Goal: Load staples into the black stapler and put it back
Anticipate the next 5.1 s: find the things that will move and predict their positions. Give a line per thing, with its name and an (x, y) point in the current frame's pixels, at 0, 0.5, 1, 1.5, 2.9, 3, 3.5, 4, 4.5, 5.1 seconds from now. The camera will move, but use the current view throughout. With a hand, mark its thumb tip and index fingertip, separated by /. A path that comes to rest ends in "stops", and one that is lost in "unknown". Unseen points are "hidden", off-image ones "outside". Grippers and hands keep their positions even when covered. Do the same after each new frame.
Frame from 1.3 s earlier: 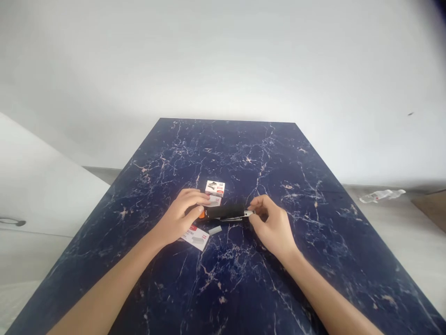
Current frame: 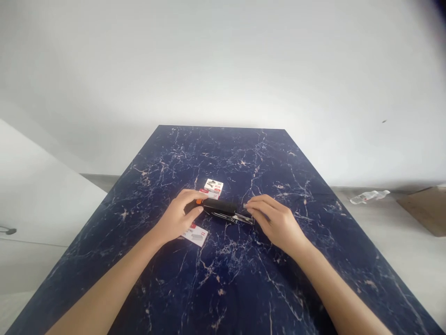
black stapler with orange button: (217, 208) (216, 210) (220, 214) (217, 213) (216, 210) (217, 210) (217, 211) (217, 210) (216, 214) (224, 214)
silver strip of staples: (245, 207) (240, 214) (238, 217) hidden hidden hidden hidden hidden hidden hidden
left hand: (201, 207)/(208, 197) (203, 210)/(206, 202) (207, 215)/(214, 210) (223, 235)/(233, 231) (191, 198)/(197, 198) (191, 198)/(198, 198) (192, 199)/(199, 200) (193, 200)/(199, 200) (209, 218)/(212, 205) (214, 222)/(217, 210)
right hand: (252, 211)/(243, 210) (249, 216)/(242, 215) (249, 219)/(237, 214) (237, 238)/(226, 238) (247, 217)/(243, 216) (247, 217)/(243, 215) (247, 217)/(242, 215) (247, 217)/(242, 217) (236, 235)/(237, 235) (224, 247)/(230, 247)

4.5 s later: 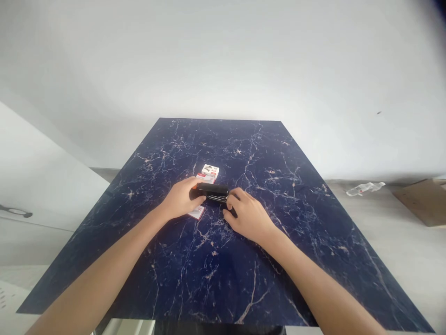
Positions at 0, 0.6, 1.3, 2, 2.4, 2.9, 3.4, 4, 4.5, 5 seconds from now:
black stapler with orange button: (211, 192) (218, 192) (232, 191) (231, 191) (231, 189) (230, 190) (229, 188) (230, 190) (226, 193) (227, 194)
flat red and white staple box: (197, 212) (197, 212) (197, 212) (197, 212) (199, 221) (192, 191) (221, 192) (219, 204) stops
flat red and white staple box: (206, 178) (206, 178) (211, 186) (218, 201) (219, 197) (219, 197) (224, 203) (220, 216) stops
left hand: (205, 195)/(208, 185) (210, 199)/(212, 189) (205, 194)/(208, 184) (212, 209)/(218, 199) (187, 222)/(200, 205) (197, 196)/(196, 187) (220, 205)/(223, 187) (217, 217)/(220, 196) (219, 215)/(221, 190) (210, 178)/(212, 171)
right hand: (228, 209)/(229, 209) (217, 216)/(222, 217) (234, 190)/(237, 194) (234, 191)/(238, 197) (234, 191)/(238, 197) (234, 191)/(239, 198) (234, 191)/(238, 198) (234, 190)/(238, 199) (233, 195)/(236, 200) (232, 194)/(237, 200)

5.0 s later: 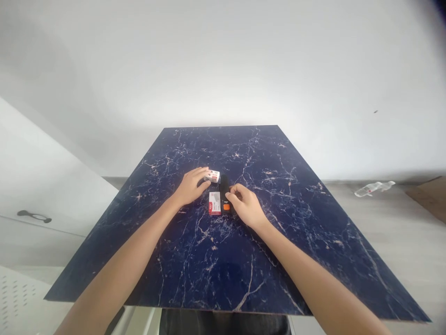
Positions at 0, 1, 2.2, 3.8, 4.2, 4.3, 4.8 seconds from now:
black stapler with orange button: (226, 194) (225, 194) (300, 171) (304, 174) stops
flat red and white staple box: (215, 203) (215, 203) hidden (294, 185) stops
flat red and white staple box: (215, 213) (215, 212) hidden (296, 193) stops
small white box with product picture: (213, 176) (214, 184) (286, 171) stops
left hand: (208, 180)/(211, 173) (212, 188)/(217, 186) (297, 193)/(294, 165) unknown
right hand: (229, 193)/(233, 198) (228, 193)/(234, 201) (297, 173)/(302, 168) unknown

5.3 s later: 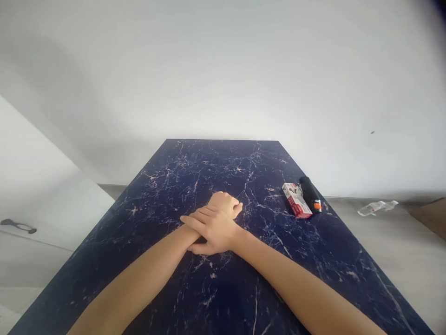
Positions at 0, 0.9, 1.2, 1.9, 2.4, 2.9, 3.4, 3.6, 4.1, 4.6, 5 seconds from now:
black stapler with orange button: (311, 195) (311, 195) (311, 195) (271, 195) (249, 196) (160, 193) (165, 190) (167, 188) (162, 191) stops
flat red and white staple box: (300, 206) (300, 206) (300, 206) (260, 205) (238, 204) (149, 206) (151, 195) hidden hidden hidden hidden
flat red and white staple box: (302, 216) (302, 216) (302, 216) (262, 215) (240, 214) hidden hidden hidden hidden hidden hidden
small white box with product picture: (291, 190) (291, 190) (291, 190) (253, 189) (234, 189) (161, 182) (159, 184) (159, 183) (157, 179) stops
left hand: (242, 204)/(233, 213) (242, 204)/(233, 213) (242, 204)/(232, 214) (241, 202)/(228, 212) (203, 194)/(201, 200) (156, 188)/(163, 185) (159, 199)/(159, 182) (160, 194)/(158, 189) (157, 197)/(157, 186) (162, 199)/(160, 188) (164, 198)/(164, 182)

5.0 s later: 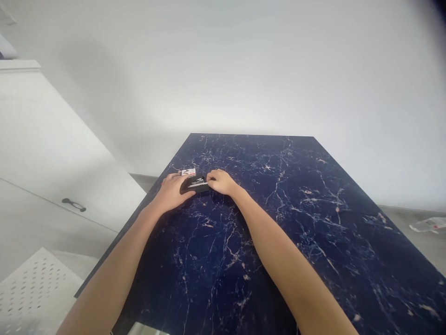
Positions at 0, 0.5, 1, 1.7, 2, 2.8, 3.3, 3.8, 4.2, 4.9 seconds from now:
black stapler with orange button: (194, 184) (195, 182) (194, 183) (194, 183) (194, 183) (194, 183) (187, 185) (190, 171) stops
flat red and white staple box: hidden hidden hidden hidden hidden hidden (172, 181) (189, 180) (197, 188) (195, 190)
silver strip of staples: hidden hidden hidden hidden hidden hidden hidden (206, 188) (204, 185) (199, 179)
left hand: (193, 192)/(193, 175) (194, 194)/(194, 174) (195, 189)/(195, 176) (194, 188)/(194, 176) (193, 187)/(194, 176) (188, 178)/(187, 169) (173, 186)/(173, 179) (190, 182)/(190, 177) (199, 189)/(198, 187) (177, 183)/(173, 181)
right hand: (210, 182)/(209, 186) (211, 183)/(210, 185) (210, 185)/(207, 185) (211, 182)/(208, 178) (220, 167)/(214, 163) (206, 182)/(203, 180) (202, 185)/(202, 185) (211, 172)/(205, 171) (207, 184)/(203, 183) (206, 183)/(203, 181)

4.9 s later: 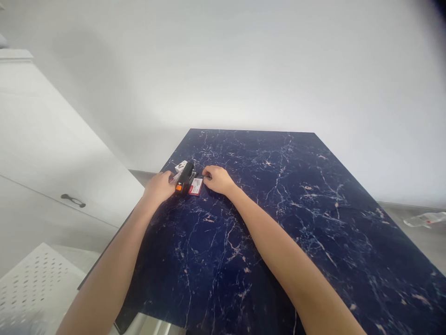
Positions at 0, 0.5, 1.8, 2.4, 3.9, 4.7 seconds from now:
small white box with product picture: (181, 167) hidden (200, 164) (200, 164) (200, 164) (197, 164)
silver strip of staples: (200, 175) (203, 176) (210, 179) stops
right hand: (207, 179)/(203, 177) (210, 178)/(202, 174) (251, 228)/(238, 205) (251, 228)/(238, 206) (250, 227)/(237, 206) (247, 221)/(240, 202)

